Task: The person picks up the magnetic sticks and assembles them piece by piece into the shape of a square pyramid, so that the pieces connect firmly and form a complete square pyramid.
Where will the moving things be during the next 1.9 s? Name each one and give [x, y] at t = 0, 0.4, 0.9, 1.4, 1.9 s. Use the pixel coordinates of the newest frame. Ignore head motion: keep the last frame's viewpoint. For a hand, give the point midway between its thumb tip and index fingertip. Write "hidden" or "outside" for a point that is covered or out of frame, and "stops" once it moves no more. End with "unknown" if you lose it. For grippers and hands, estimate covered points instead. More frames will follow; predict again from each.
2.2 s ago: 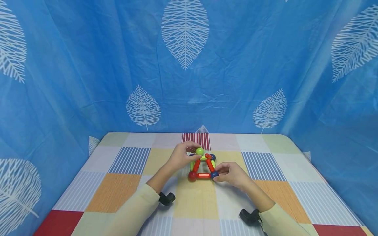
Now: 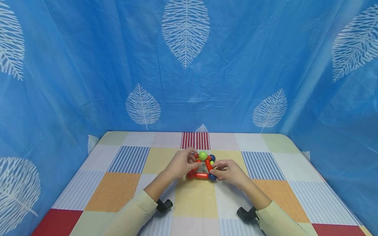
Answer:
left hand: [201, 161] [205, 158] [204, 160] [195, 170] [193, 176]

